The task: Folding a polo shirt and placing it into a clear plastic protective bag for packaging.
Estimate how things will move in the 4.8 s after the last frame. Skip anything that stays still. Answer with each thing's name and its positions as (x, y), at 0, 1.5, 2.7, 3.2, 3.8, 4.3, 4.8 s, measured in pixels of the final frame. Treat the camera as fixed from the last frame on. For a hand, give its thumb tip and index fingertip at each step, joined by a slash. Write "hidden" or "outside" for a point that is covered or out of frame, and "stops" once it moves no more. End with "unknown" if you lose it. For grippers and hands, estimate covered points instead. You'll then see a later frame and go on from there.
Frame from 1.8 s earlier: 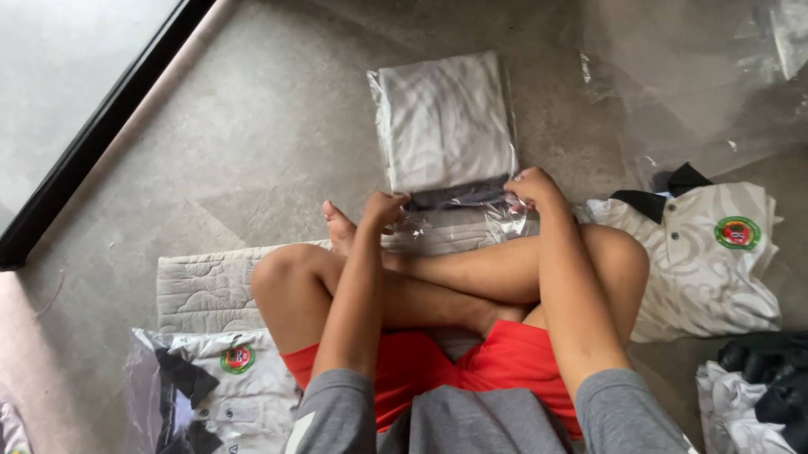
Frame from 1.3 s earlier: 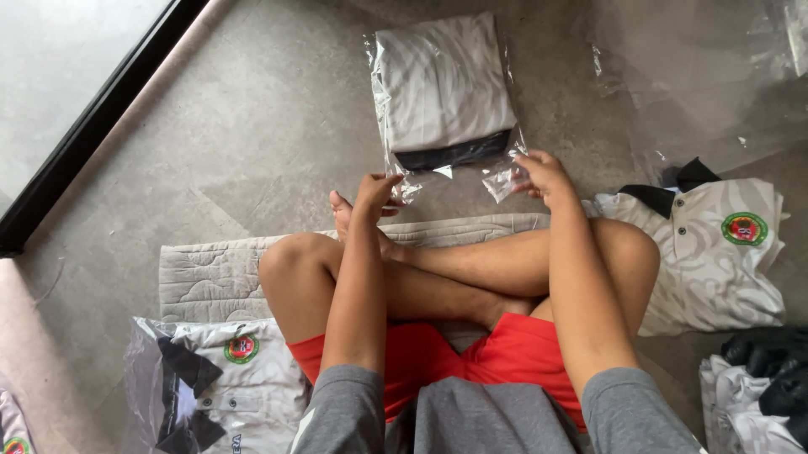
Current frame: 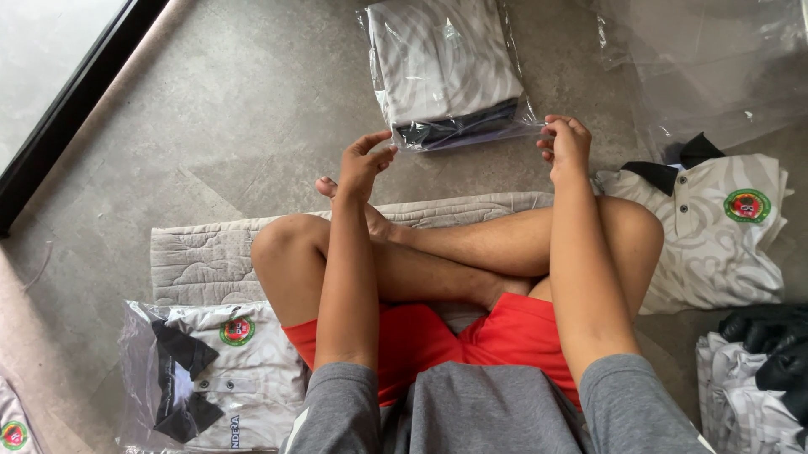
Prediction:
left hand: (394, 152)/(388, 136) (418, 199)/(415, 154) (412, 137)/(412, 134) (411, 136)/(411, 135) (416, 138)/(415, 138) (413, 139)/(413, 139) (430, 150)/(433, 150)
right hand: (550, 127)/(550, 119) (558, 106)/(557, 108) (560, 108)/(557, 111) (571, 97)/(557, 107) (450, 147)/(453, 136) (454, 141)/(458, 142) (461, 167)/(462, 169)

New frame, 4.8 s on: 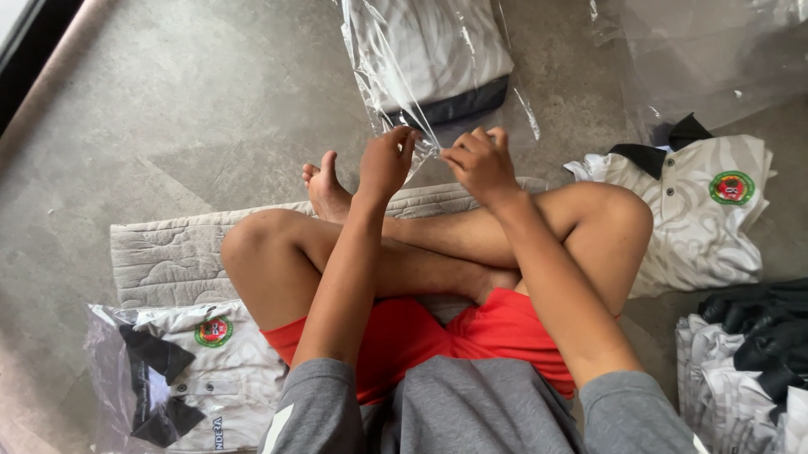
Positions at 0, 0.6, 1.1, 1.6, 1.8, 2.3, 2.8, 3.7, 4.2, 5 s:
polo shirt in clear plastic bag: (429, 49) (431, 56) (434, 54) (430, 56) (430, 55) (433, 54) (432, 43) (433, 47) (433, 40) (436, 80)
left hand: (413, 137)/(415, 137) (426, 140)/(432, 118) (431, 139)/(437, 115) (437, 155)/(444, 146) (437, 172)/(439, 160) (425, 157)/(427, 156) (416, 150)/(422, 146) (419, 178)/(417, 170) (372, 124)/(384, 125) (364, 130)/(369, 133)
right hand: (445, 155)/(446, 157) (448, 160)/(448, 162) (446, 168)/(449, 166) (449, 168)/(449, 164) (451, 162)/(451, 161) (456, 166)/(454, 151) (531, 130)/(529, 131) (549, 93)/(548, 93) (545, 98)/(544, 99) (524, 117)/(523, 117)

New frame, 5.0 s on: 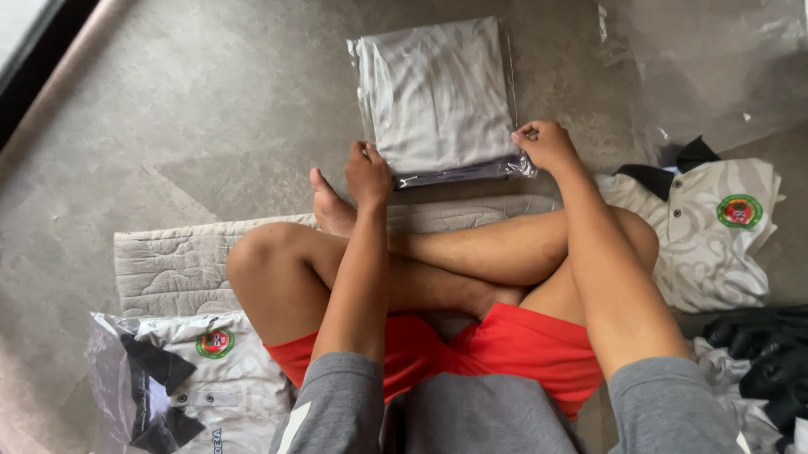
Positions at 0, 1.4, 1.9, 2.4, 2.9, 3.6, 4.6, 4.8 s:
left hand: (366, 146)/(371, 149) (382, 158)/(376, 162) (417, 170)/(410, 164) (398, 163)/(383, 148) (414, 173)/(403, 162) (408, 157)/(388, 149) (397, 170)/(390, 163) (396, 171)/(390, 160)
right hand: (519, 138)/(518, 138) (515, 137)/(523, 133) (483, 164)/(484, 155) (493, 158)/(496, 144) (481, 155)/(484, 142) (474, 158)/(488, 137) (490, 182)/(484, 149) (493, 181)/(487, 148)

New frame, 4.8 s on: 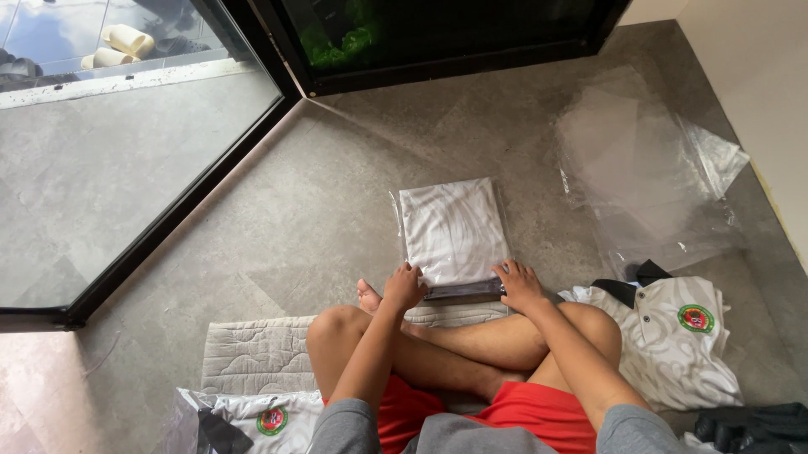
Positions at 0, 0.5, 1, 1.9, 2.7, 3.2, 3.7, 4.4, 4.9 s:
polo shirt in clear plastic bag: (453, 236) (453, 236) (453, 235) (453, 232) (455, 232) (464, 270) (454, 257) (454, 253) (459, 253)
left hand: (424, 286)/(419, 277) (434, 297)/(427, 278) (436, 307)/(426, 278) (435, 291)/(422, 280) (424, 272)/(413, 263) (414, 221)/(396, 220) (411, 267)/(390, 271) (417, 271)/(402, 276) (424, 267)/(406, 264)
right hand: (504, 297)/(497, 270) (504, 297)/(496, 269) (502, 294)/(495, 270) (506, 290)/(501, 265) (506, 269)/(515, 259) (518, 217)/(527, 222) (502, 277)/(515, 277) (502, 277)/(514, 272) (503, 276)/(517, 266)

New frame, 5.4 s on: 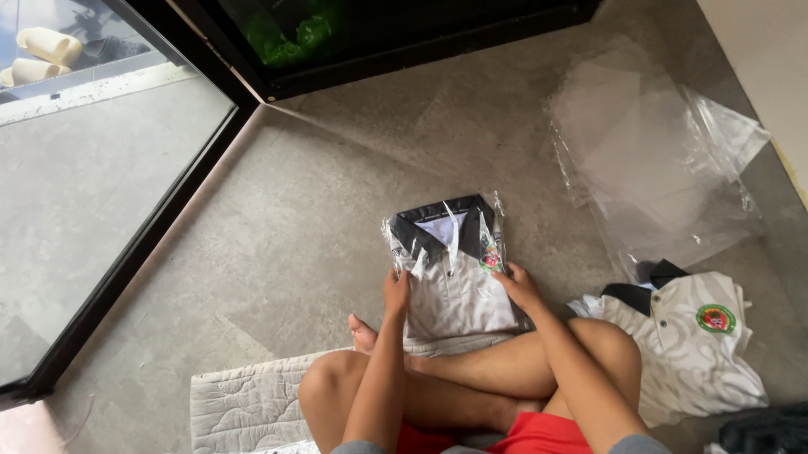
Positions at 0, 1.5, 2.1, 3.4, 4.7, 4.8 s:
polo shirt in clear plastic bag: (452, 270) (225, 409) outside outside stops
left hand: (404, 267)/(404, 272) outside outside outside outside outside
right hand: (491, 274)/(496, 267) (288, 382)/(276, 366) outside outside outside outside

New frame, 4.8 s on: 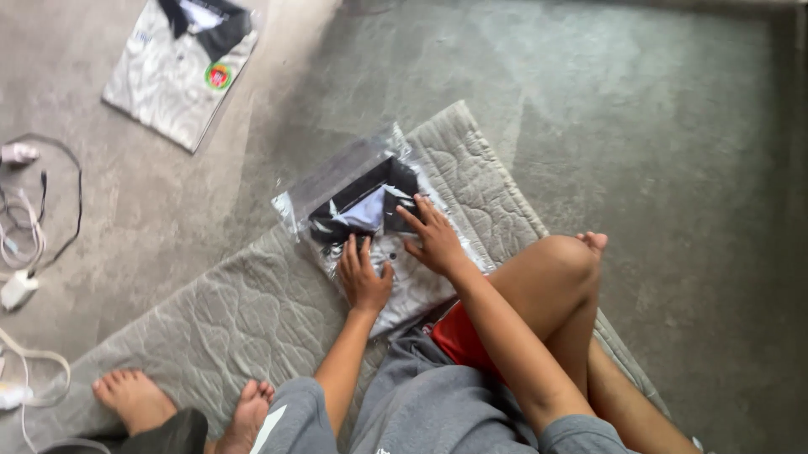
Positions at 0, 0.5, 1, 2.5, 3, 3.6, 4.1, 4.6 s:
left hand: (388, 266)/(369, 238) (679, 293)/(703, 279) outside outside outside outside outside outside
right hand: (406, 243)/(398, 208) (688, 410)/(731, 395) outside outside outside outside outside outside

